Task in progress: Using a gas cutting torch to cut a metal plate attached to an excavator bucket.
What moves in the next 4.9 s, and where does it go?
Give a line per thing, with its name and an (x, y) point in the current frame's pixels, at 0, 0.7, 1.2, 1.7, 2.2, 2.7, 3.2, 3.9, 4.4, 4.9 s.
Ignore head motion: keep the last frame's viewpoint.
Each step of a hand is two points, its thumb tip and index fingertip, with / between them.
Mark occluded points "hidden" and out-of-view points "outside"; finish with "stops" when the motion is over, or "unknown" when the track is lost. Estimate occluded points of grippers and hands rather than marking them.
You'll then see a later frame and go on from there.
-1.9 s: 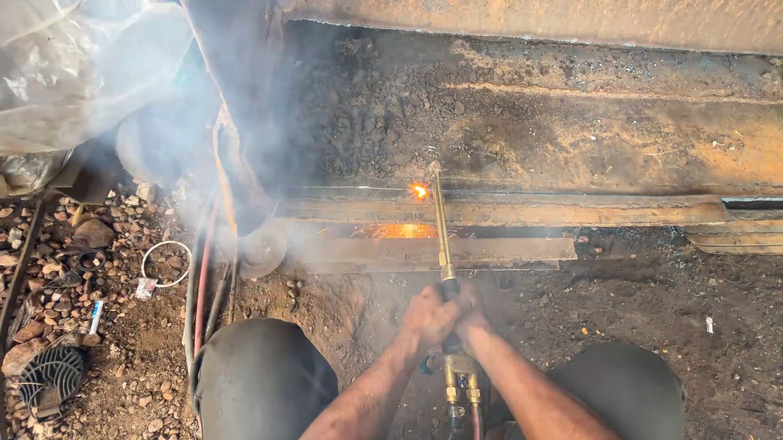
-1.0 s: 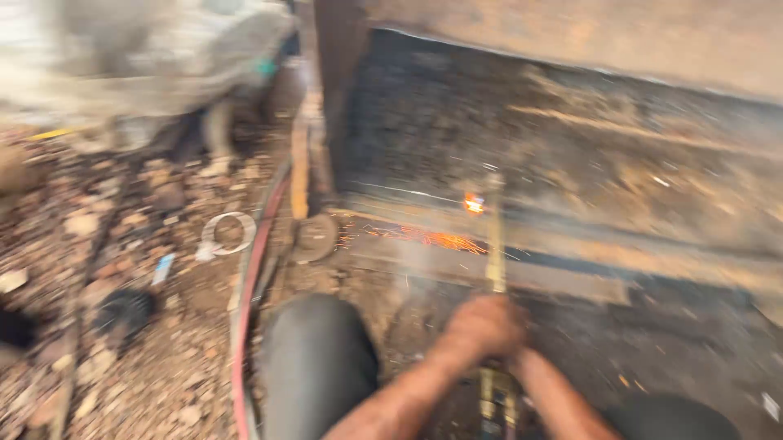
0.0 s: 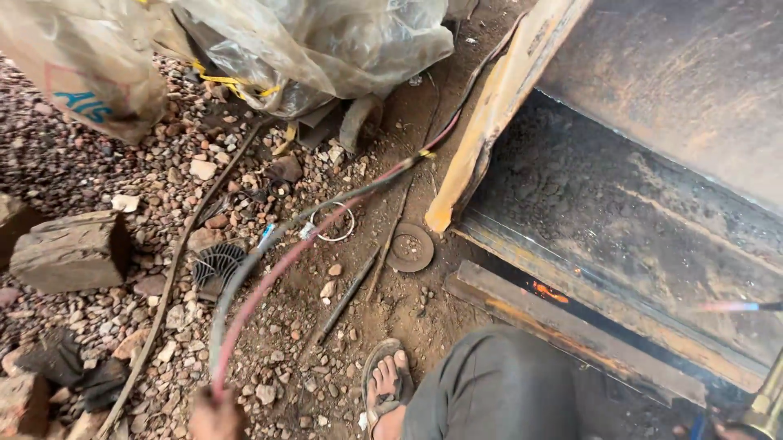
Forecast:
brass gas cutting torch: (766, 403) (709, 395) (723, 426) outside (644, 383) (628, 382) (620, 380) (628, 382) (608, 384) (604, 382)
red and grey gas hose pair: (259, 271) (255, 211) (233, 123) (278, 146) (552, 181) stops
left hand: (231, 388)/(222, 389) (191, 246)/(244, 244) (219, 214)/(217, 215) (246, 290)/(193, 289) (696, 402)/(649, 353) (655, 407)/(600, 391) (633, 397)/(591, 394) (634, 388)/(596, 392) (630, 398)/(593, 397) (625, 401)/(595, 400)
right hand: (767, 408)/(743, 396) (675, 406)/(653, 389) (687, 429)/(666, 421) outside (618, 388)/(613, 378) (605, 408)/(598, 394) (608, 395)/(592, 402) (615, 390)/(590, 392) (601, 398)/(571, 387) (592, 395)/(564, 392)

